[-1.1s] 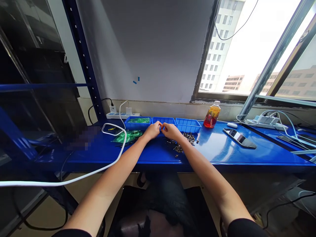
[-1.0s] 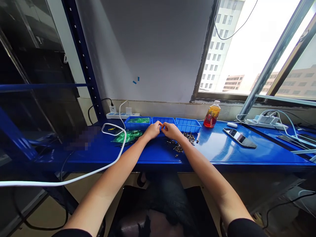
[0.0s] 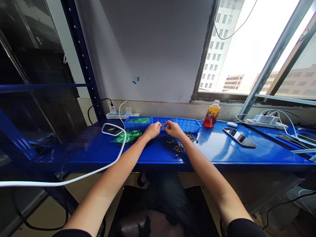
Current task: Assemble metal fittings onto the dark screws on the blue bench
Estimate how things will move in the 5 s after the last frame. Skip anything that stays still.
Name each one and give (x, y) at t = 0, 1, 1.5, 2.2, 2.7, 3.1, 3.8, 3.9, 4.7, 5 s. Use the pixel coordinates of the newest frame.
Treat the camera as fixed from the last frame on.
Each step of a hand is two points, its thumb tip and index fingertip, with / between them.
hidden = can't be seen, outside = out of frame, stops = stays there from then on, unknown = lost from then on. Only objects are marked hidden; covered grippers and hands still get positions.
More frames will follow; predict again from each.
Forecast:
small dark screw with metal fitting: (163, 126) (175, 120) hidden hidden hidden hidden hidden hidden hidden hidden
left hand: (159, 126)/(161, 129) (161, 130)/(162, 132) (163, 135)/(162, 135) (160, 133)/(161, 134) stops
right hand: (165, 129)/(163, 128) (174, 121)/(173, 122) (169, 123)/(167, 124) (163, 134)/(162, 133) (165, 132)/(163, 134) (165, 130)/(163, 134) (164, 130)/(163, 132) (164, 130)/(163, 132) (166, 129)/(164, 131) (166, 129)/(164, 130)

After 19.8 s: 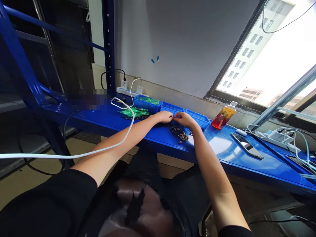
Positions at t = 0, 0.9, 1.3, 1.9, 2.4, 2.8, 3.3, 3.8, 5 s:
small dark screw with metal fitting: (173, 118) (173, 117) (173, 117) (173, 117) (173, 116) (185, 110) (185, 110) hidden hidden
right hand: (174, 119)/(173, 120) (174, 119)/(173, 119) (174, 120)/(173, 120) (174, 117)/(175, 121) (175, 117)/(174, 118) (184, 110)/(184, 111) (184, 111)/(184, 111) (177, 115)/(175, 115) (176, 119)/(174, 121)

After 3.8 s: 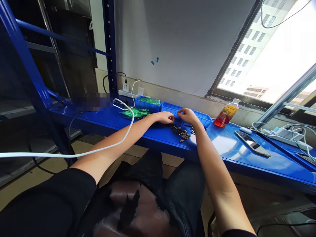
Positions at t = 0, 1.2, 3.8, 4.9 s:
left hand: (171, 123)/(172, 124) (171, 118)/(171, 118) (171, 117)/(172, 119) (170, 112)/(171, 112)
right hand: (177, 115)/(176, 114) (177, 119)/(175, 121) (181, 90)/(176, 95) (174, 114)/(171, 115)

